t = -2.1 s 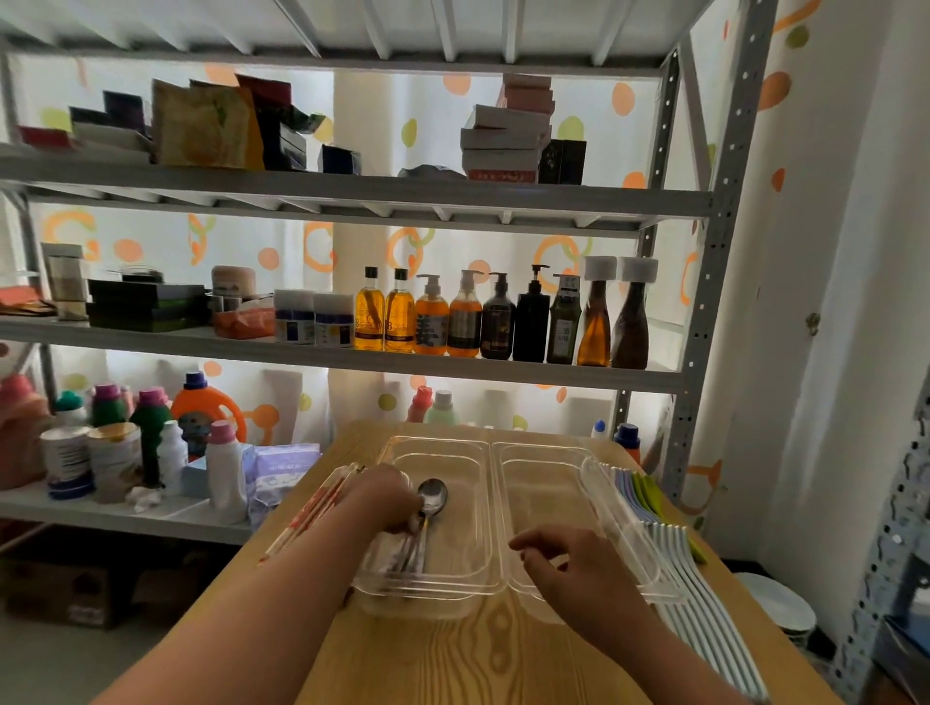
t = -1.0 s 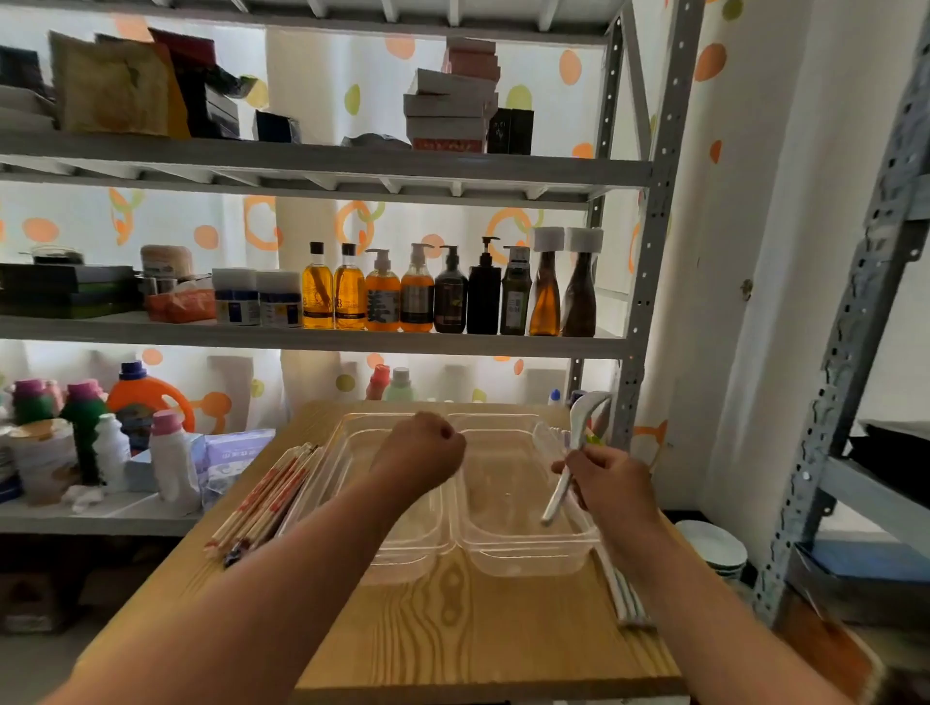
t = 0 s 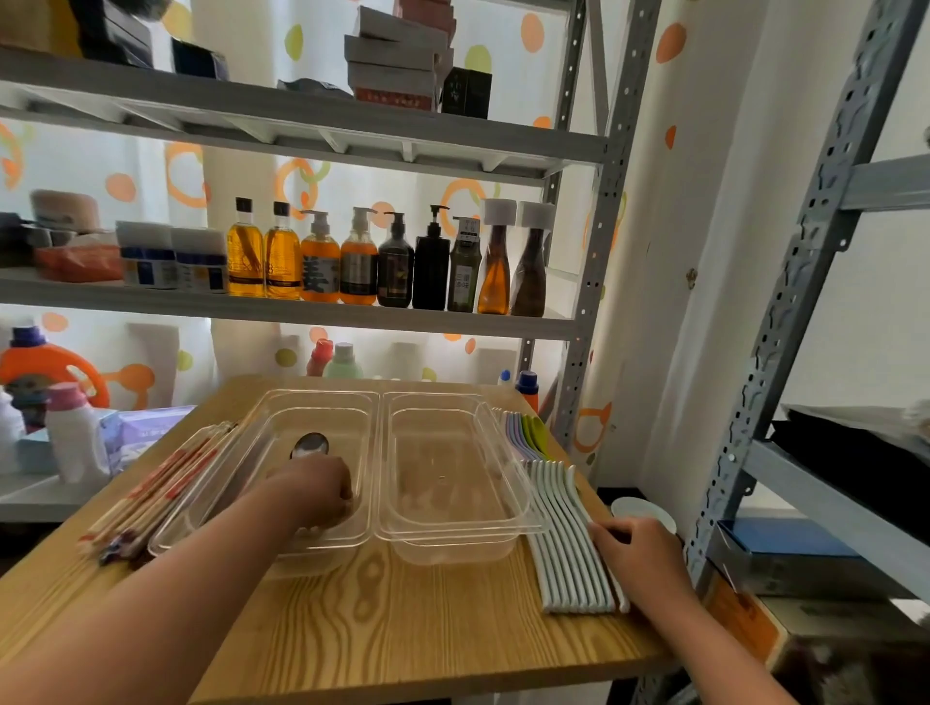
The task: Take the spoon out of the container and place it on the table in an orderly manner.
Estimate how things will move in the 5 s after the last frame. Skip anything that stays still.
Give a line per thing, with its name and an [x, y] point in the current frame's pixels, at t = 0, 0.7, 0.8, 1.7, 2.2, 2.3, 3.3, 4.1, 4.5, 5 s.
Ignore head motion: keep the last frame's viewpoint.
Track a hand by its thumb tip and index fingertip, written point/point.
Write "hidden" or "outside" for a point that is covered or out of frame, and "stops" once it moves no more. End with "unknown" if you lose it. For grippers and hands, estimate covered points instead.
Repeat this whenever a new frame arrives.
metal spoon: hidden hidden hidden hidden hidden hidden hidden [308, 448] [338, 415] [361, 469]
left hand: [341, 496]/[339, 499] [345, 489]/[341, 496] [344, 491]/[342, 497] [346, 489]/[343, 496] [341, 476]/[351, 477] [342, 459]/[348, 462] [305, 508]/[276, 458] [286, 441]/[265, 460] [302, 430]/[302, 426] [286, 495]/[312, 468]
right hand: [590, 517]/[590, 518] [588, 519]/[590, 510] [590, 520]/[591, 511] [590, 527]/[589, 510] [596, 501]/[593, 486] [579, 485]/[571, 467] [336, 475]/[323, 471] [336, 476]/[321, 475] [357, 436]/[354, 399] [365, 455]/[354, 442]

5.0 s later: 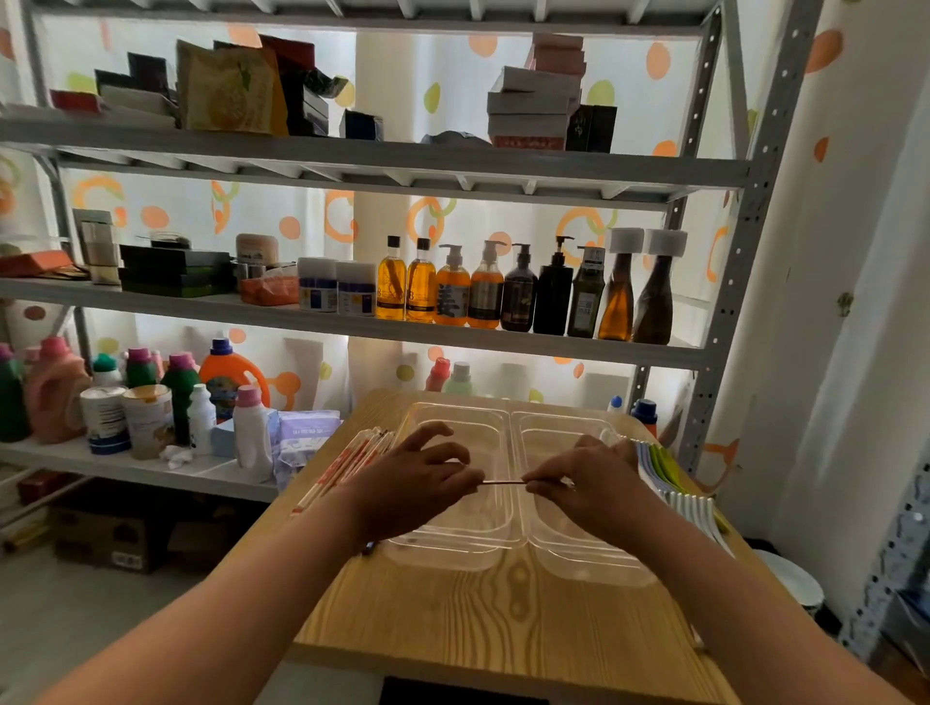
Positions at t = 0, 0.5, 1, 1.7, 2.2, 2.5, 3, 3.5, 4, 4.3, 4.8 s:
metal spoon: [519, 481] [540, 566] [529, 623] [536, 621] stops
metal spoon: hidden hidden hidden hidden hidden hidden [461, 457] [535, 466] [546, 514] [527, 587] [527, 611]
left hand: [448, 496]/[475, 475] [453, 461]/[455, 460] [456, 461]/[455, 465] [425, 487]/[421, 474] [431, 487]/[422, 472] [439, 487]/[427, 469] [448, 468]/[435, 466] [528, 464]/[523, 449] [493, 425]/[489, 422] [478, 459]/[471, 453] [456, 504]/[440, 482]
right hand: [524, 468]/[511, 455] [546, 570]/[533, 564] [548, 635]/[540, 645] [529, 587]/[512, 569] [518, 550]/[507, 524] [528, 543]/[519, 520] [536, 524]/[525, 505] [533, 467]/[524, 438] [540, 512]/[536, 500] [531, 587]/[524, 572] [532, 610]/[527, 599]

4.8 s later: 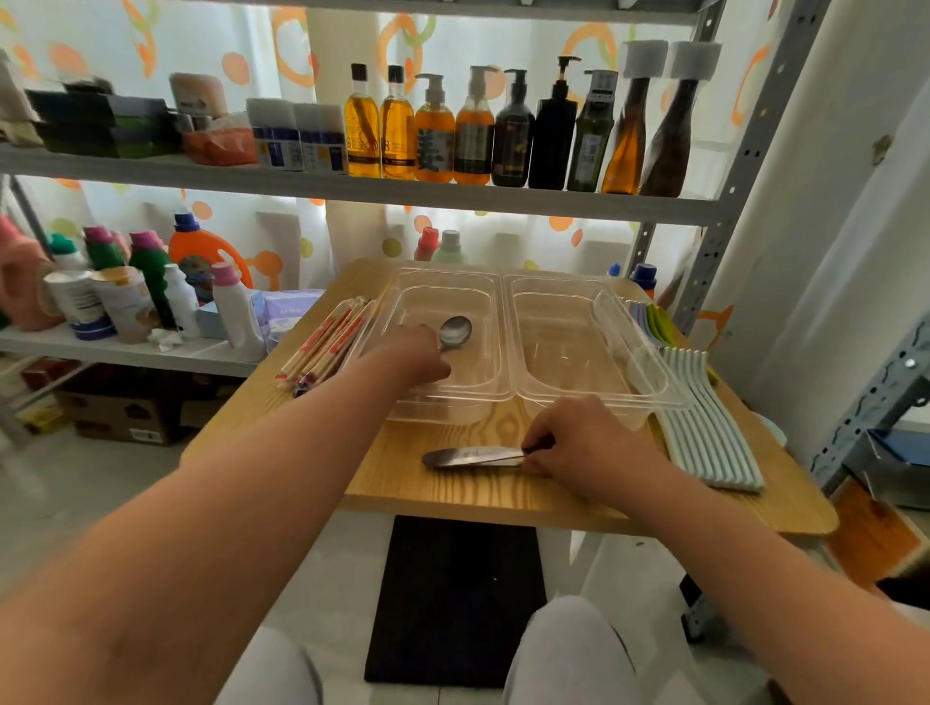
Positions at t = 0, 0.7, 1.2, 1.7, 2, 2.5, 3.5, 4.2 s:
metal spoon: [514, 454] [509, 423] [525, 414] [529, 409] [525, 412] [534, 367] stops
metal spoon: [443, 345] [443, 345] [443, 345] [446, 329] [444, 331] [443, 328] [539, 306] [533, 454]
left hand: [444, 364]/[427, 344] [439, 370]/[423, 354] [434, 364]/[424, 354] [433, 359]/[426, 346] [431, 361]/[425, 346] [424, 344]/[425, 340] [526, 305]/[528, 291] [469, 387]/[467, 357]
right hand: [520, 453]/[515, 445] [517, 457]/[513, 453] [534, 449]/[522, 448] [537, 446]/[528, 444] [533, 451]/[521, 443] [520, 394]/[512, 394] [547, 312]/[533, 317] [550, 448]/[534, 456]

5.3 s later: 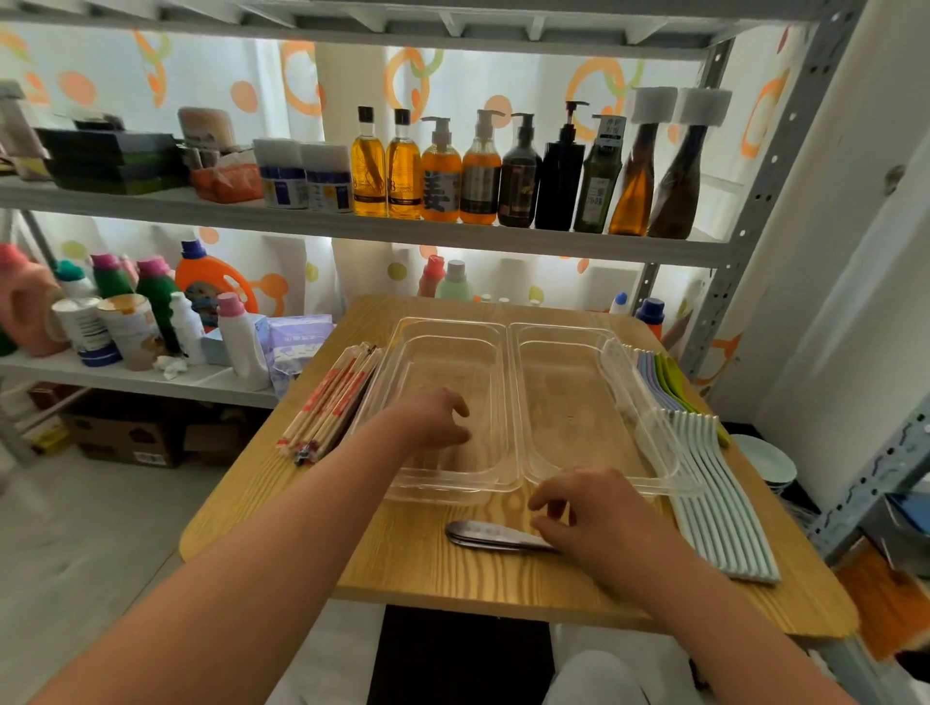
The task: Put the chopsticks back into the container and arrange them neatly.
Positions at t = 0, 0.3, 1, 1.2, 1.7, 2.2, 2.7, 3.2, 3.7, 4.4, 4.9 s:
bunch of wrapped chopsticks: [318, 397] [318, 397] [318, 397] [317, 385] [316, 380] [305, 368] [297, 356] [393, 312] [424, 332] [375, 399] [368, 403]
bunch of wrapped chopsticks: hidden hidden hidden hidden hidden [162, 381] [162, 381] [162, 381] [162, 381] [162, 381] [242, 376]
left hand: [470, 431]/[468, 409] [433, 369]/[438, 367] [323, 399]/[297, 383] [330, 400]/[307, 396] [339, 411]/[321, 399] [336, 384]/[319, 389] [329, 379]/[322, 382] [420, 345]/[417, 336] [427, 360]/[430, 340] [314, 378]/[320, 386] [347, 389]/[322, 386]
right hand: [526, 510]/[513, 494] [485, 438]/[474, 432] [377, 389]/[373, 385] [374, 388]/[370, 385] [378, 391]/[372, 393] [380, 383]/[371, 387] [389, 383]/[380, 386] [389, 321]/[387, 335] [428, 334]/[420, 341] [404, 390]/[399, 397] [412, 367]/[398, 389]

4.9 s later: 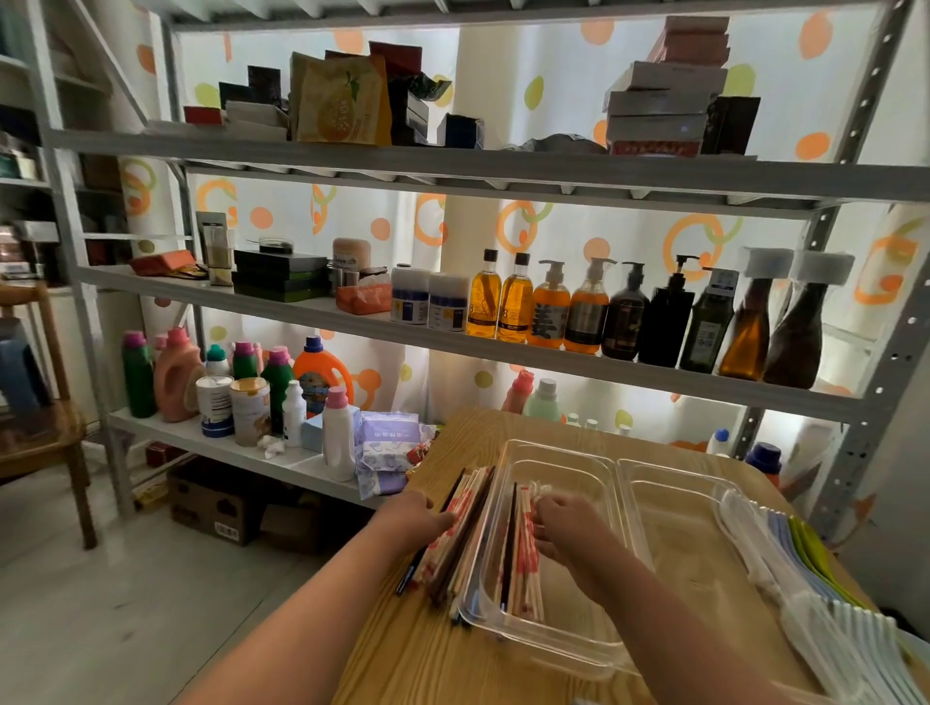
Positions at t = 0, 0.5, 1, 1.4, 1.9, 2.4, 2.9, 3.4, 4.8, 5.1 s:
bunch of wrapped chopsticks: [449, 526] [451, 519] [460, 503] [456, 502] [479, 464] [583, 476] [588, 523] [587, 540] stops
left hand: [458, 511]/[430, 501] [462, 527]/[437, 514] [456, 528]/[435, 515] [451, 519]/[437, 515] [478, 448]/[476, 458] [575, 457]/[576, 475] [490, 444]/[502, 447] [491, 539]/[468, 500] [475, 545]/[459, 485] [469, 540]/[453, 493]
right hand: [535, 503]/[518, 524] [524, 491]/[506, 499] [528, 495]/[510, 499] [527, 497]/[507, 501] [530, 483]/[514, 485] [522, 497]/[509, 493] [550, 528]/[546, 527] [543, 525]/[546, 506] [470, 550]/[458, 528] [471, 550]/[458, 526]

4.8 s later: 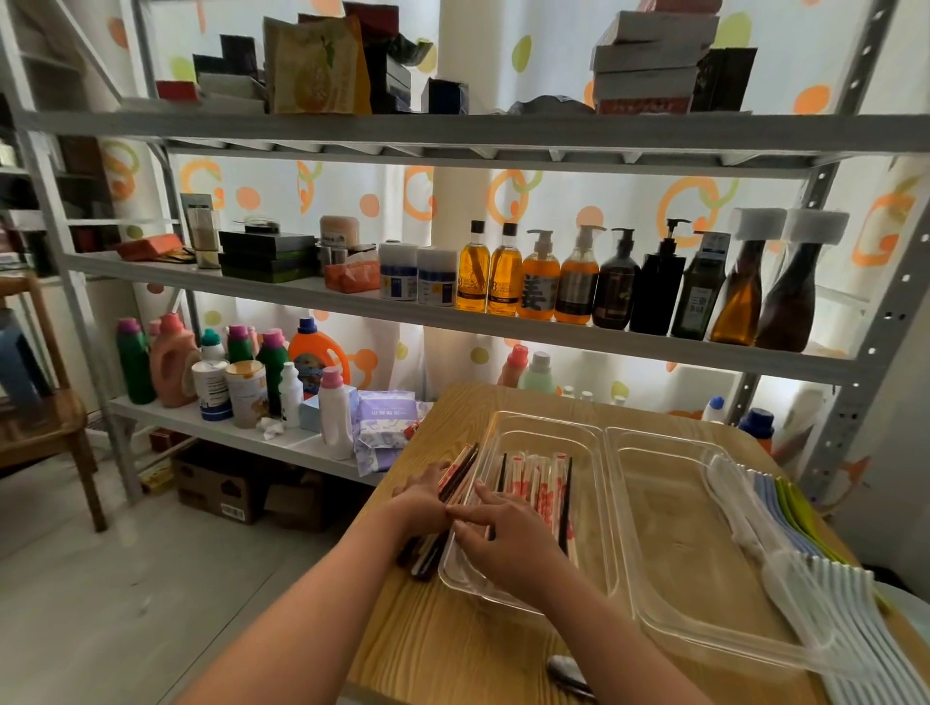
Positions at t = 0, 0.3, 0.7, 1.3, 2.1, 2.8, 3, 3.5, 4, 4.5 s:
bunch of dark and wrapped chopsticks: [443, 509] [446, 507] [451, 483] [428, 468] [570, 411] [526, 490] [530, 499] [556, 481] [554, 484] [551, 495]
left hand: [463, 514]/[448, 457] [457, 509]/[442, 465] [438, 506]/[421, 486] [435, 472]/[421, 464] [564, 461]/[545, 383] [511, 446]/[514, 436] [516, 453]/[525, 438] [538, 468]/[541, 456] [534, 477]/[530, 473] [526, 480]/[528, 475]
right hand: [453, 518]/[442, 497] [454, 517]/[443, 495] [451, 516]/[446, 489] [474, 472]/[474, 444] [556, 396]/[547, 397] [535, 468]/[542, 456] [537, 475]/[524, 462] [542, 476]/[545, 454] [553, 482]/[547, 476] [545, 480]/[541, 482]

